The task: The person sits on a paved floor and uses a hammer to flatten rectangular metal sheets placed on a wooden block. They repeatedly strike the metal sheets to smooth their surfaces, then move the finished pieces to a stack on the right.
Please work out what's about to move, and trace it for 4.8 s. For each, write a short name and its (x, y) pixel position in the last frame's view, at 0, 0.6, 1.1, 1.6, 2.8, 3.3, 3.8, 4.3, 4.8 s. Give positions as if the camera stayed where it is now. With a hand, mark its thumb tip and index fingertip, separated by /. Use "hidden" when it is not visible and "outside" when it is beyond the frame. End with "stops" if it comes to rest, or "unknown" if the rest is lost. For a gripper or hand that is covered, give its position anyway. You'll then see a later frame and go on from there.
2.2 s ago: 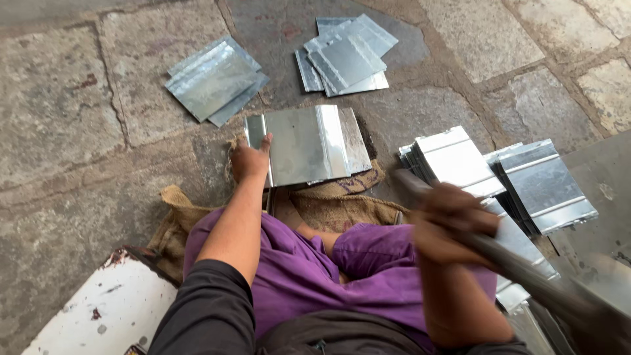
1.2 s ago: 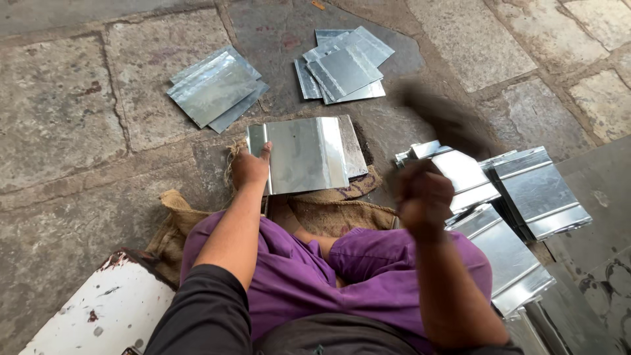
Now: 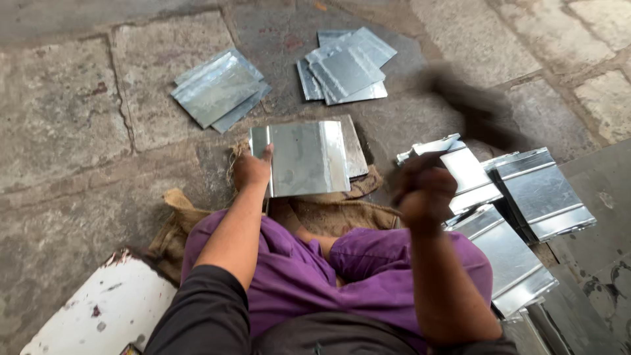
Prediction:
ball-peen hammer: (454, 141) (429, 128) (364, 141) (357, 138) (348, 147) (352, 148) (374, 134) (368, 127) (381, 123)
left hand: (272, 145)/(254, 157) (270, 146)/(252, 159) (269, 145)/(253, 158) (267, 146)/(250, 159) (278, 156)/(239, 151) (279, 156)/(244, 154) (277, 153)/(243, 154) (279, 158)/(245, 158) (270, 154)/(247, 159)
right hand: (411, 168)/(396, 179) (416, 156)/(407, 167) (372, 159)/(365, 178) (365, 160)/(361, 175) (355, 170)/(356, 183) (363, 165)/(360, 166) (369, 158)/(366, 151) (364, 159)/(366, 148) (376, 158)/(374, 152)

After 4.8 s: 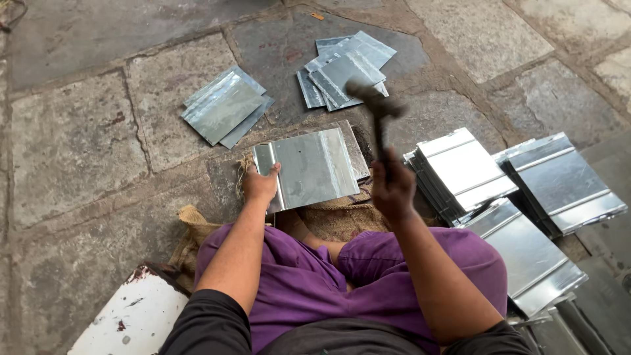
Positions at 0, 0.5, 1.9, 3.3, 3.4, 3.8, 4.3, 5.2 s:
ball-peen hammer: (380, 128) (393, 128) (384, 164) (361, 161) (363, 171) (373, 179) (387, 180) (362, 166)
ridged metal sheet with small hole: (306, 170) (304, 166) (292, 155) (297, 168) (292, 167) (273, 153) (294, 146) (301, 158)
left hand: (279, 164)/(259, 170) (277, 160)/(260, 166) (264, 155)/(250, 161) (271, 164)/(251, 159) (263, 161)/(248, 160) (234, 164)/(225, 165) (251, 148)/(234, 150) (248, 161)/(229, 159)
right hand: (376, 163)/(374, 157) (387, 171)/(385, 160) (379, 196)/(379, 181) (364, 188)/(365, 184) (364, 192)/(370, 189) (363, 191)/(367, 199) (372, 193)/(374, 195) (369, 199)/(375, 192)

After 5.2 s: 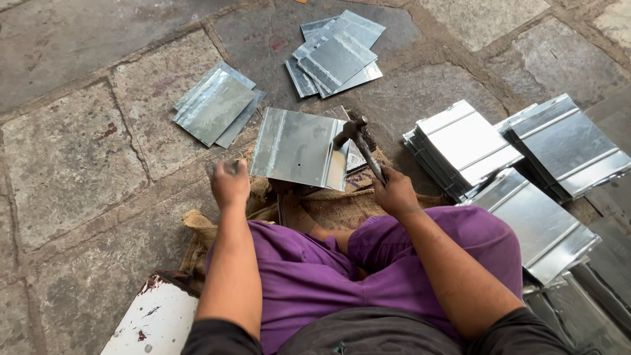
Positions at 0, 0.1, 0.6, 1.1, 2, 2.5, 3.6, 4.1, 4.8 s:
ball-peen hammer: (363, 148) (365, 149) (361, 146) (546, 109) (357, 130) (419, 102) (561, 27) (401, 91) (430, 72)
ridged metal sheet with small hole: (300, 149) (303, 149) (305, 157) (288, 156) (289, 158) (293, 151) (289, 155) (287, 158) (287, 152)
left hand: (247, 162)/(227, 162) (264, 147)/(234, 141) (272, 154)/(263, 159) (264, 150)/(227, 142) (263, 150)/(233, 142) (265, 145)/(236, 138) (257, 147)/(232, 145) (252, 148)/(232, 146) (250, 148)/(240, 158)
right hand: (375, 180)/(380, 172) (376, 180)/(380, 170) (374, 175)/(378, 161) (443, 118)/(450, 107) (366, 150)/(370, 142) (398, 137)/(401, 125) (499, 84)/(495, 73) (408, 136)/(411, 141) (425, 128)/(428, 132)

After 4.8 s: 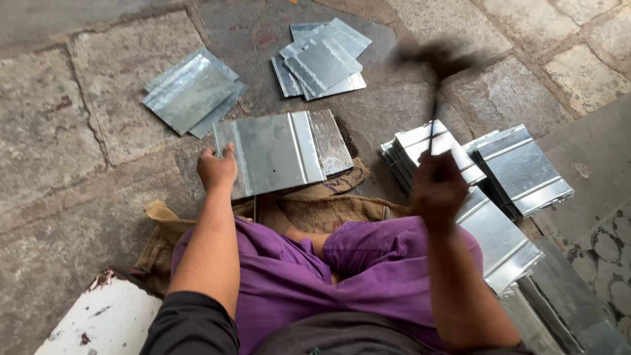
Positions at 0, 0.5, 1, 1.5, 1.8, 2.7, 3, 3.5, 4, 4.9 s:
ball-peen hammer: (435, 99) (354, 157) (375, 160) (355, 167) (356, 175) (382, 151) (534, 123) (359, 155) (349, 169) (491, 135)
ridged metal sheet with small hole: (269, 155) (269, 153) (269, 154) (267, 154) (265, 153) (290, 151) (269, 144) stops
left hand: (232, 146)/(218, 155) (231, 146)/(221, 156) (231, 148)/(221, 157) (230, 149)/(216, 156) (226, 150)/(219, 152) (258, 152)/(240, 153) (237, 145)/(223, 151) (233, 147)/(221, 158) stops
right hand: (424, 150)/(424, 154) (361, 190)/(362, 185) (373, 191)/(375, 185) (358, 194)/(358, 188) (355, 199)/(357, 199) (379, 191)/(381, 176) (455, 167)/(474, 150) (369, 192)/(375, 171) (359, 198)/(363, 183) (427, 175)/(441, 157)

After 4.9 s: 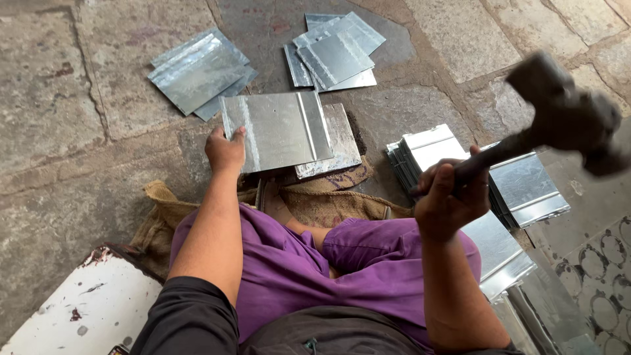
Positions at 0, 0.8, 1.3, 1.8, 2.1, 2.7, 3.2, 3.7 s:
ball-peen hammer: (518, 143) (357, 153) (466, 143) (486, 129) (365, 150) (360, 149) (367, 146) (453, 136)
right hand: (445, 176)/(463, 160) (364, 181)/(363, 174) (414, 169)/(415, 160) (434, 166)/(438, 153) (370, 182)/(370, 177) (367, 181)/(364, 177) (366, 171)/(362, 168) (416, 159)/(407, 159)

